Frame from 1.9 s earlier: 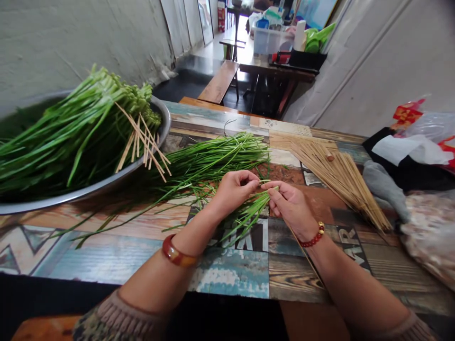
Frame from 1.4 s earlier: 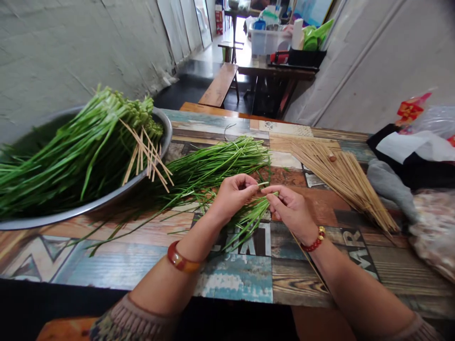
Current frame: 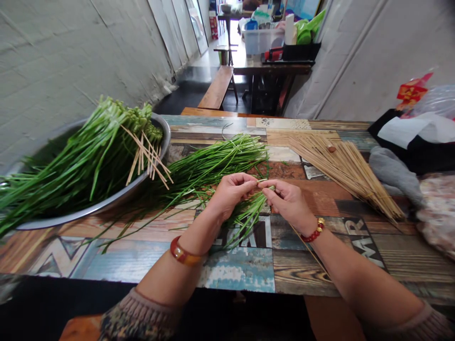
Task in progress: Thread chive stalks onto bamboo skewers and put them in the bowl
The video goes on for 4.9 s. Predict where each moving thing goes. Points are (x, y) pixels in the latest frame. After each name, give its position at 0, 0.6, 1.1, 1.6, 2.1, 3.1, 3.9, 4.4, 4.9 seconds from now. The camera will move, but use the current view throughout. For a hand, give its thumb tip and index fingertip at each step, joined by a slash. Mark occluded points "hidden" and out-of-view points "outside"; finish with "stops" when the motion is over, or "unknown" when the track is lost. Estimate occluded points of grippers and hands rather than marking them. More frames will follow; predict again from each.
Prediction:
bamboo skewer: (294, 230) (294, 231) (294, 231) (294, 232) (295, 232) (295, 240) (302, 243) (298, 238) (300, 237)
small bunch of chives: (247, 213) (247, 214) (248, 214) (247, 215) (248, 215) (248, 220) (247, 213) (238, 214) (249, 210)
left hand: (260, 183)/(258, 186) (261, 184)/(258, 187) (262, 185)/(259, 188) (262, 187)/(259, 190) (263, 190)/(258, 193) (264, 193)/(263, 200) (235, 227)/(242, 227) (236, 170)/(231, 171) (264, 181)/(260, 184)

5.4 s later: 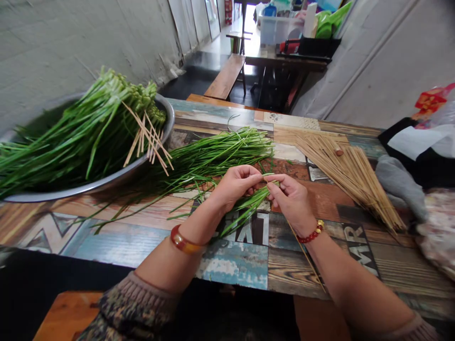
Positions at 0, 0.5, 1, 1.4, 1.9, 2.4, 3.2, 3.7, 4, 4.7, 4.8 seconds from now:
bamboo skewer: (294, 234) (293, 233) (295, 235) (295, 235) (295, 233) (294, 234) (294, 237) (295, 233) (294, 231) (292, 225) (290, 224)
small bunch of chives: (248, 206) (248, 205) (248, 206) (248, 206) (248, 206) (248, 207) (248, 208) (249, 204) (250, 205) (239, 195) (238, 196)
left hand: (268, 176)/(261, 183) (267, 179)/(262, 183) (267, 179)/(262, 184) (266, 182)/(262, 186) (266, 179)/(263, 185) (265, 177)/(261, 185) (267, 184)/(263, 190) (267, 183)/(264, 191) (270, 186)/(265, 192) (266, 181)/(257, 180) (266, 182)/(256, 181)
right hand: (268, 185)/(264, 181) (267, 184)/(264, 180) (267, 185)/(264, 182) (266, 186)/(266, 181) (266, 186)/(267, 172) (266, 187)/(264, 178) (266, 186)/(267, 177) (279, 178)/(269, 174) (270, 181)/(267, 184) (270, 183)/(266, 190) (267, 185)/(265, 192)

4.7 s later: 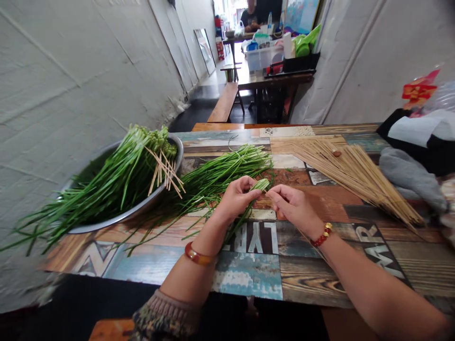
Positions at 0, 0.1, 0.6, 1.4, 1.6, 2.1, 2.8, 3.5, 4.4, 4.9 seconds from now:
bamboo skewer: (297, 230) (296, 229) (296, 234) (300, 242) (299, 242) (298, 240) (297, 239) (297, 253) (299, 241) (300, 238)
small bunch of chives: (245, 207) (243, 208) (245, 207) (247, 213) (247, 212) (249, 210) (252, 212) (254, 217) (254, 217) (252, 209)
single chive stalk: hidden hidden hidden hidden hidden (225, 161) (235, 194) stops
left hand: (265, 191)/(257, 192) (265, 192)/(258, 192) (268, 189)/(259, 199) (256, 192)/(257, 193) (232, 174)/(234, 174) (240, 161)/(241, 162) (257, 187)/(255, 190) (253, 191)/(255, 194) (252, 188)/(254, 191) (254, 187)/(256, 188)
right hand: (270, 193)/(268, 199) (268, 195)/(268, 202) (269, 196)/(268, 204) (267, 192)/(265, 197) (267, 193)/(265, 196) (267, 193)/(265, 196) (270, 190)/(269, 196) (286, 178)/(285, 180) (275, 210)/(280, 215) (266, 200)/(267, 197)

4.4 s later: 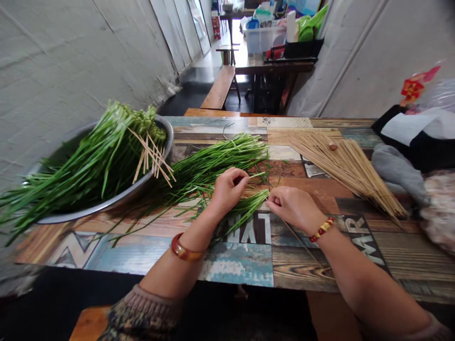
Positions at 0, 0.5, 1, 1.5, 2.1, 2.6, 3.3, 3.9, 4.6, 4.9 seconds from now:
single chive stalk: (235, 184) (233, 185) (235, 189) (236, 189) (237, 189) (236, 190) (238, 194) (239, 195) hidden hidden
left hand: (247, 178)/(249, 182) (250, 178)/(251, 179) (256, 180)/(257, 183) (256, 181)/(257, 183) (257, 182)/(258, 184) (256, 182)/(255, 189) (258, 186)/(256, 193) (257, 184)/(258, 188) (260, 190)/(261, 194) (259, 191)/(256, 199)
right hand: (270, 201)/(274, 207) (262, 192)/(262, 188) (262, 191)/(257, 185) (263, 190)/(257, 183) (263, 190)/(257, 183) (262, 191)/(256, 186) (263, 191)/(260, 175) (263, 191)/(259, 178) (262, 187)/(260, 185) (262, 185)/(260, 187)

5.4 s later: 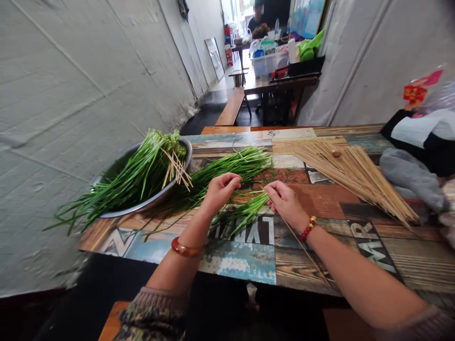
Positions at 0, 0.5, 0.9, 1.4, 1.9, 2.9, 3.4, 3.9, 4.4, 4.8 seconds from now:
left hand: (241, 180)/(243, 181) (259, 193)/(259, 199) (261, 194)/(261, 200) (262, 201)/(261, 206) (242, 182)/(244, 182) (236, 178)/(237, 172) (237, 175)/(239, 170) (235, 160)/(235, 163) (244, 178)/(246, 174) (258, 193)/(257, 191)

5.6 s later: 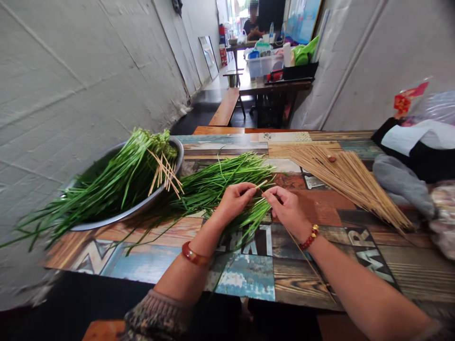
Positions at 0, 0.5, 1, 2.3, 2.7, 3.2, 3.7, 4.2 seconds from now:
bamboo skewer: (296, 243) (292, 236) (292, 235) (295, 242) (294, 243) (293, 236) (295, 236) (292, 243)
small bunch of chives: (255, 215) (254, 214) (255, 213) (256, 217) (255, 218) (257, 216) (257, 218) (253, 230)
single chive stalk: (240, 200) (244, 202) (245, 202) (248, 208) (249, 212) hidden hidden hidden
left hand: (258, 190)/(261, 193) (259, 193)/(262, 193) (258, 192)/(261, 193) (260, 196)/(263, 200) (261, 199)/(265, 203) (265, 203)/(262, 205) (258, 195)/(263, 198) (259, 213)/(261, 218)
right hand: (265, 194)/(264, 199) (264, 195)/(262, 197) (266, 196)/(260, 195) (267, 199)/(265, 187) (266, 198)/(268, 192) (275, 188)/(268, 190) (268, 196)/(269, 202) (264, 204)/(265, 210)

